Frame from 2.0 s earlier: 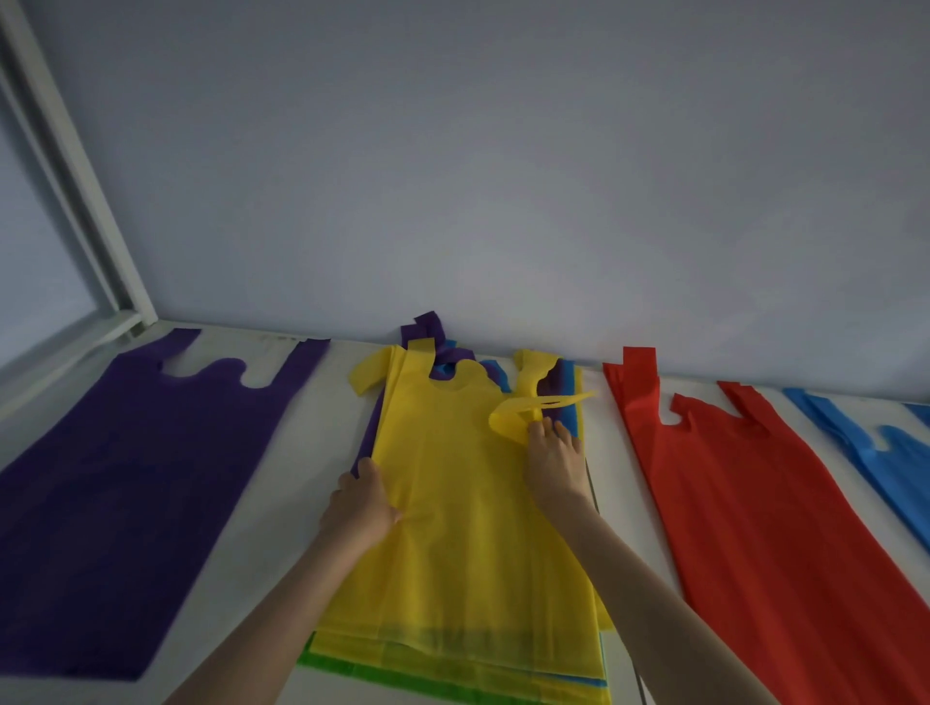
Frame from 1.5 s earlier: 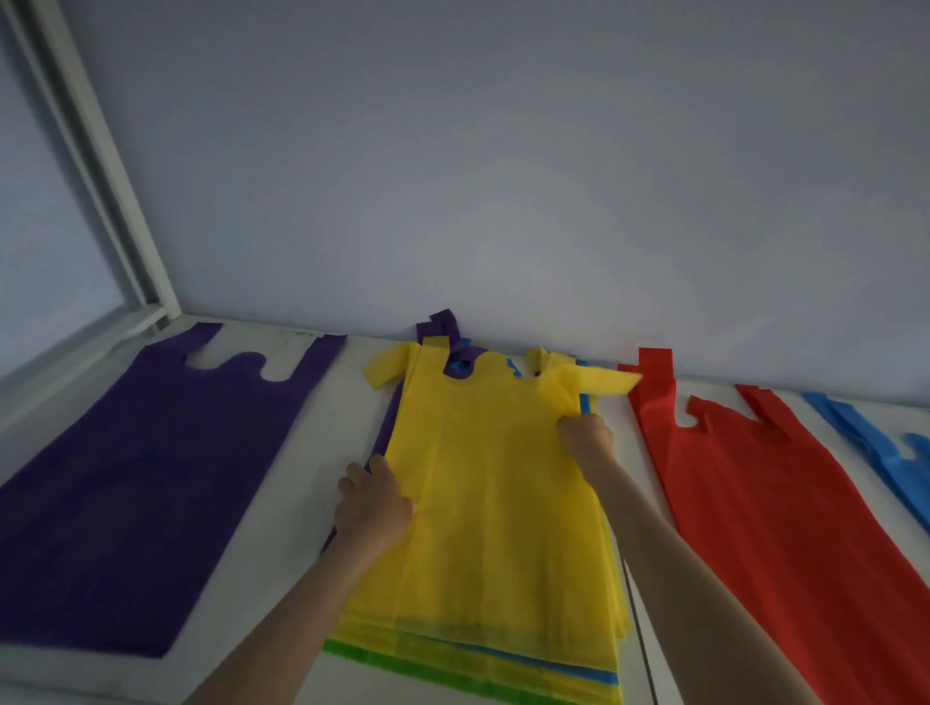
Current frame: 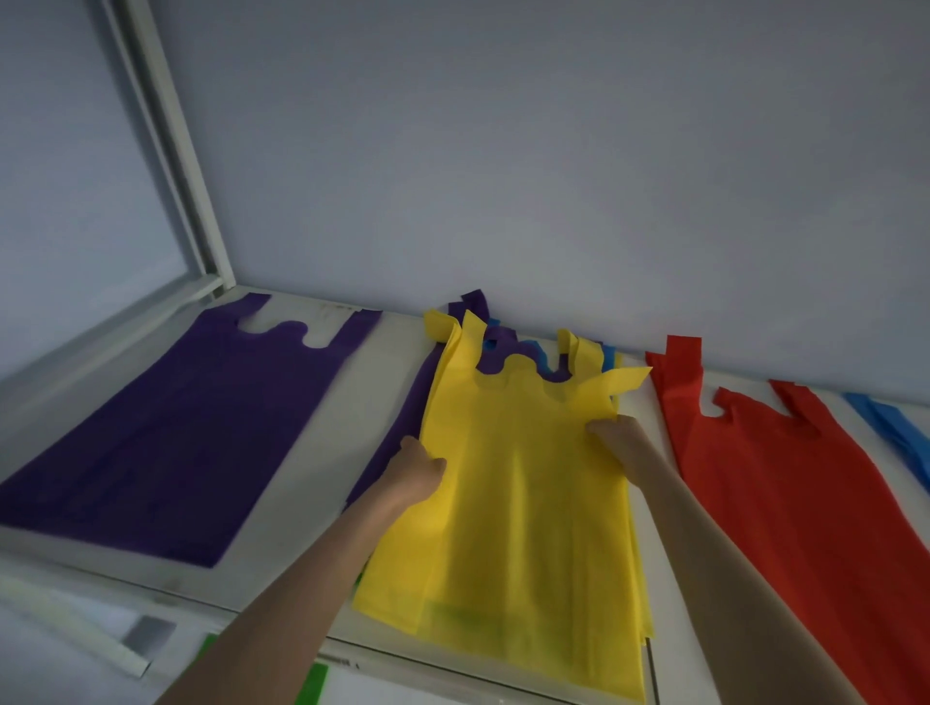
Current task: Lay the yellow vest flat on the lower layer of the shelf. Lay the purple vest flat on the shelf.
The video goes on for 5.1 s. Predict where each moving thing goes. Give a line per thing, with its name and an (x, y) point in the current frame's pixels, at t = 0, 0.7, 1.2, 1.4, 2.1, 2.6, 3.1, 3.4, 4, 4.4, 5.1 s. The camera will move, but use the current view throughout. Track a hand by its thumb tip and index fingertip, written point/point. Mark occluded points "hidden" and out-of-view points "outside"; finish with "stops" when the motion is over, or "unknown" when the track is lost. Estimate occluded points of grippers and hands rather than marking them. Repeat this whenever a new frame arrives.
yellow vest-shaped bags: (516, 501) (500, 619) outside outside outside (439, 646) (434, 639) (437, 636) (417, 683) stops
left hand: (441, 455)/(416, 441) (419, 531)/(403, 521) outside outside outside (389, 620)/(394, 611) (394, 609)/(384, 598) (394, 606)/(383, 596) (362, 683)/(358, 664) outside (368, 672)/(388, 604)
right hand: (587, 428)/(600, 428) (617, 520)/(618, 495) outside outside outside (510, 602)/(519, 586) (491, 610)/(496, 606) (491, 607)/(503, 600) (484, 683)/(485, 674) outside outside/(552, 666)

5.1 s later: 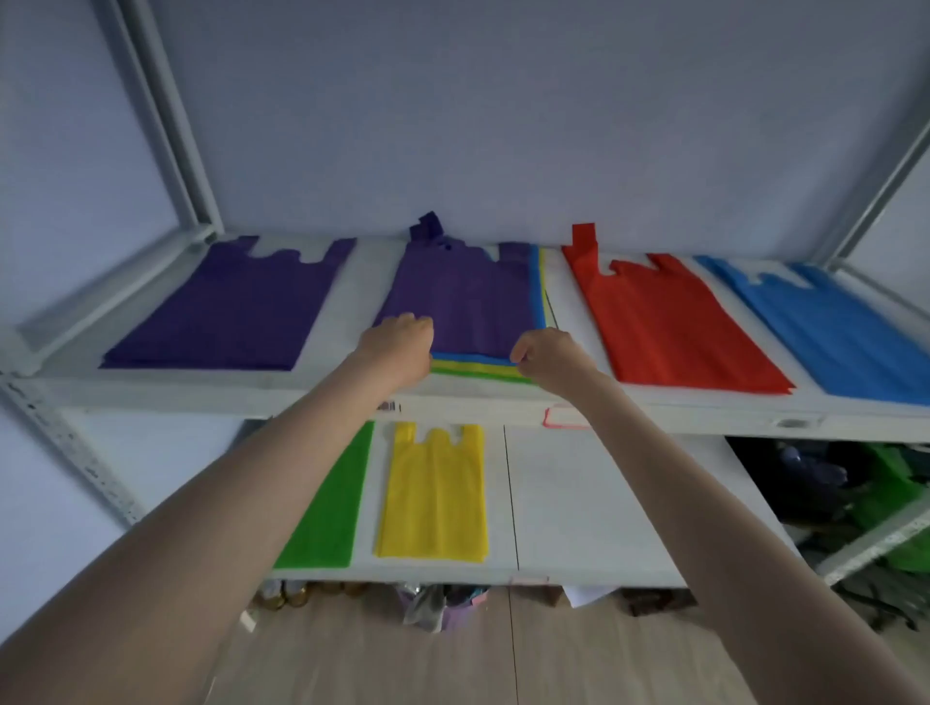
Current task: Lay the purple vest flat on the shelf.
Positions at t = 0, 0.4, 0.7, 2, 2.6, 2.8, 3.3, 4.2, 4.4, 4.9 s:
purple vest-shaped bags: (462, 298) (462, 298) (462, 298) (496, 332) (486, 326) (445, 319) (259, 216) (242, 313) (255, 305) (255, 305)
left hand: (418, 345)/(420, 328) (418, 307)/(406, 300) (420, 317)/(405, 308) (436, 329)/(403, 318) (419, 295)/(411, 279) (381, 282)/(377, 271) (177, 189)/(175, 178) (163, 299)/(154, 290) (241, 293)/(228, 278) (413, 288)/(403, 284)
right hand: (529, 360)/(515, 356) (540, 301)/(540, 301) (521, 296)/(533, 307) (544, 297)/(556, 301) (535, 280)/(544, 276) (489, 273)/(486, 277) (333, 193)/(341, 187) (327, 287)/(341, 289) (364, 277)/(363, 280) (501, 286)/(498, 282)

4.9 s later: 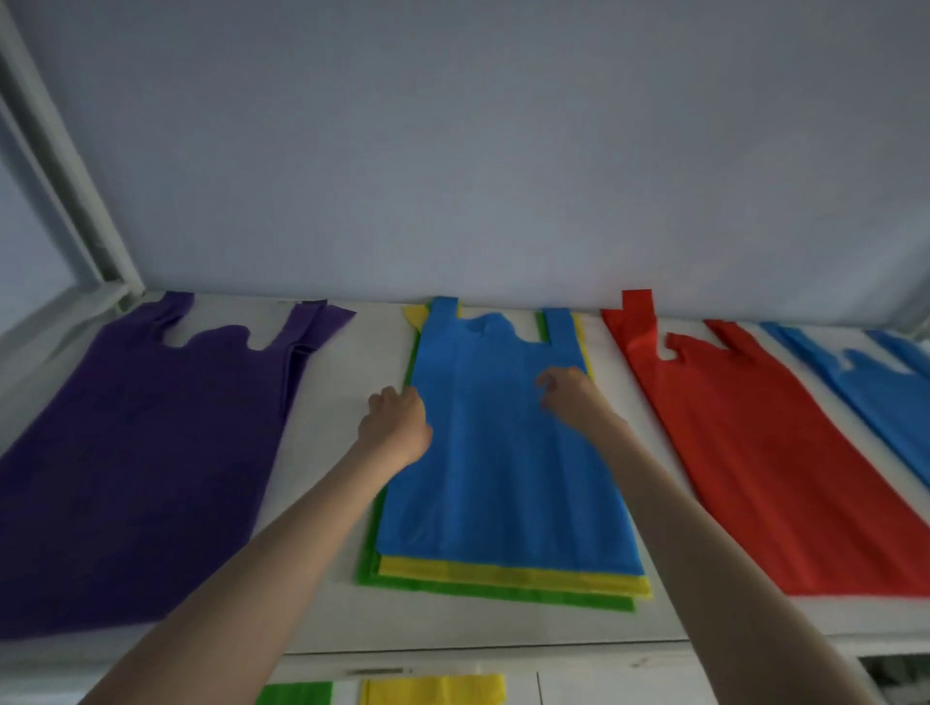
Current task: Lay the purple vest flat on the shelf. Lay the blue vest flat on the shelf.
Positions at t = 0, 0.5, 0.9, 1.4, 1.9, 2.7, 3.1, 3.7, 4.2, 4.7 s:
blue vest-shaped bags: (501, 443) (501, 443) (498, 445) (500, 447) (530, 454) (537, 471) (538, 468) (832, 460) outside outside
left hand: (422, 416)/(404, 401) (443, 435)/(411, 414) (444, 436)/(410, 410) (444, 436)/(413, 412) (436, 430)/(406, 420) (447, 441)/(427, 429) (464, 434)/(463, 443) (752, 389)/(755, 391) outside (912, 467)/(868, 452)
right hand: (544, 398)/(536, 384) (568, 398)/(595, 387) (553, 400)/(563, 376) (549, 386)/(573, 366) (601, 402)/(604, 395) (609, 392)/(611, 383) (625, 385)/(622, 372) (857, 356)/(837, 336) outside outside

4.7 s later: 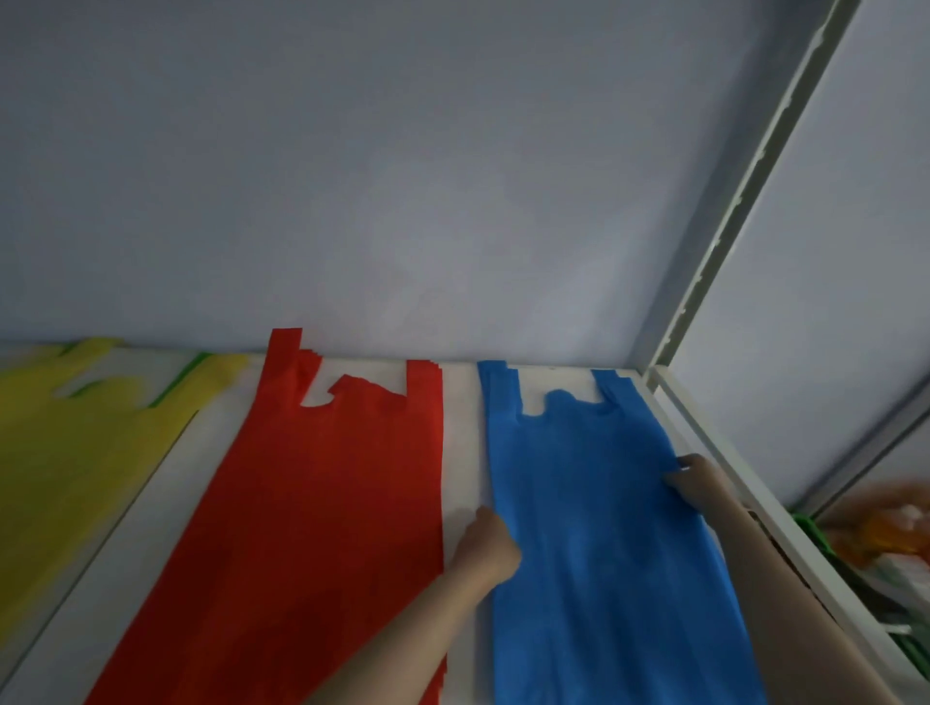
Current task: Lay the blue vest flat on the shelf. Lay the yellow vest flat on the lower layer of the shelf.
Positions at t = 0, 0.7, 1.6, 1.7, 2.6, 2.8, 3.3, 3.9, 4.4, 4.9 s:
blue vest-shaped bags: (603, 538) (586, 439) stops
yellow vest-shaped bags: (65, 472) (65, 472) (65, 472) (65, 472) (12, 540) (9, 535) (23, 543) (5, 549) outside outside
left hand: (504, 536)/(488, 515) (445, 512)/(443, 508) outside outside outside outside outside outside outside outside
right hand: (672, 478)/(683, 465) (588, 426)/(576, 425) (131, 461)/(162, 461) (123, 461)/(155, 447) (100, 462)/(128, 425) (94, 453)/(118, 431) (127, 451)/(167, 441) (115, 447)/(154, 439) (104, 456)/(142, 441) (65, 482)/(113, 461)

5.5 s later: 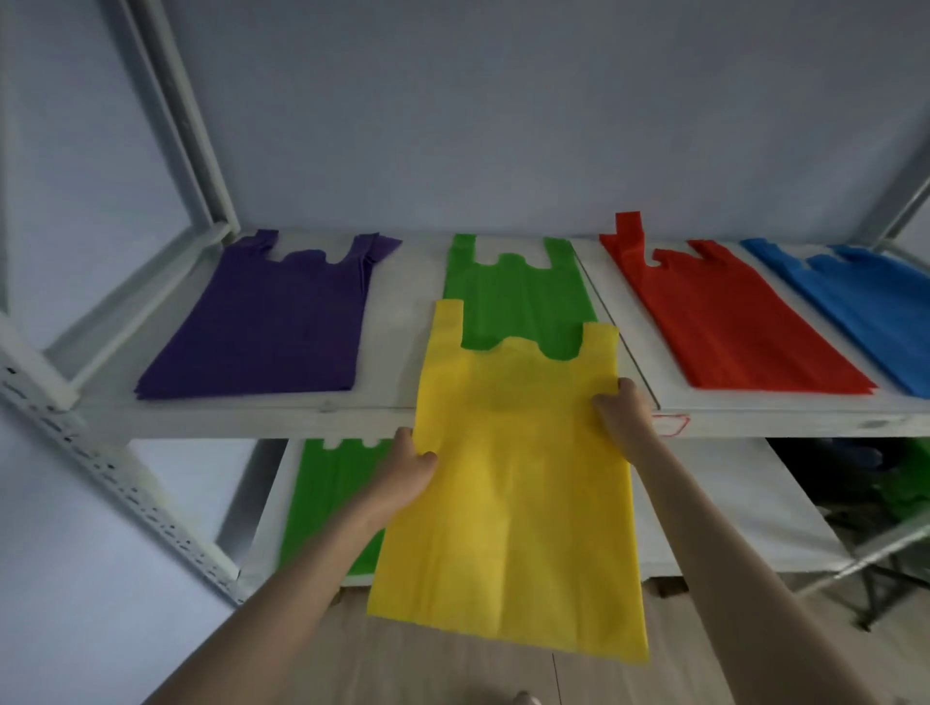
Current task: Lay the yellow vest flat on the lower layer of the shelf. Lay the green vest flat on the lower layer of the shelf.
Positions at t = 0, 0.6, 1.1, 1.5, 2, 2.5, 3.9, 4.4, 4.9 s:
yellow vest-shaped bags: (516, 487) (531, 693) (481, 565) (463, 483) (462, 503) (393, 503) stops
green vest-shaped bags: (516, 302) (516, 302) (516, 302) (516, 302) (516, 302) (516, 302) (516, 302) (514, 370) (514, 369)
left hand: (435, 448)/(429, 428) (428, 630)/(415, 596) (424, 548)/(417, 535) (427, 459)/(426, 452) (431, 493)/(420, 483) (428, 528)/(429, 521) (465, 308)/(433, 302) (466, 335)/(436, 325) (454, 332)/(463, 330)
right hand: (603, 400)/(607, 385) (607, 551)/(604, 533) (545, 504)/(548, 492) (510, 423)/(513, 413) (510, 459)/(518, 444) (526, 505)/(516, 495) (587, 290)/(591, 296) (568, 282)/(585, 290) (572, 284)/(581, 288)

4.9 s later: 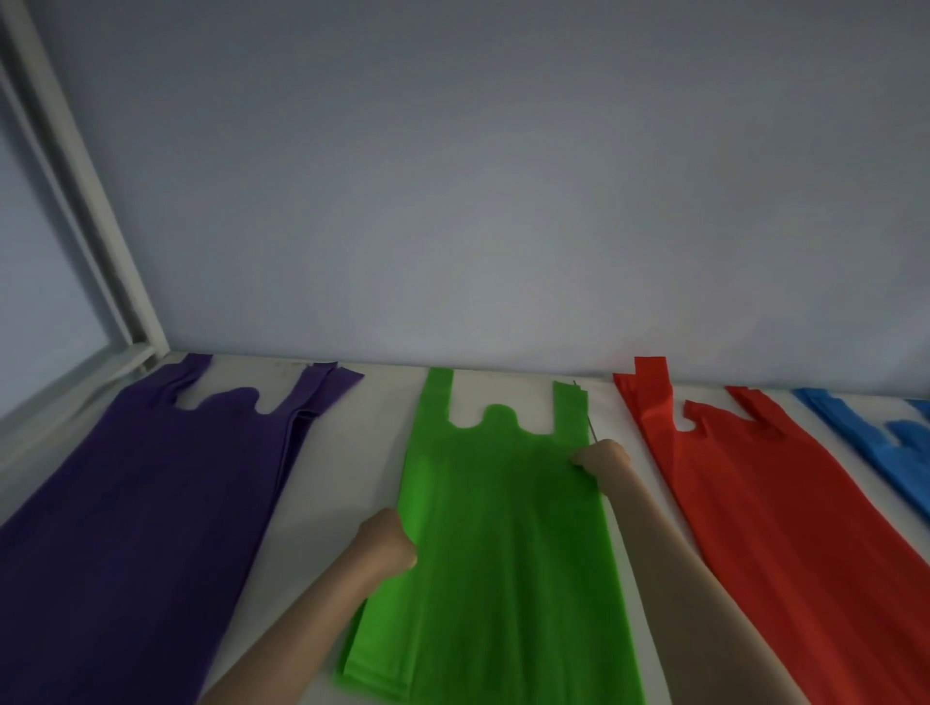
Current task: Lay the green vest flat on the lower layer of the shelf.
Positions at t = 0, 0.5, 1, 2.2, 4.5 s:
green vest-shaped bags: (498, 552) (488, 582) outside outside (277, 690)
left hand: (399, 550)/(412, 550) (381, 583)/(365, 539) outside/(223, 704) outside outside/(174, 703)
right hand: (576, 462)/(589, 466) (577, 487)/(586, 482) (506, 654)/(552, 624) outside (351, 594)/(357, 577)

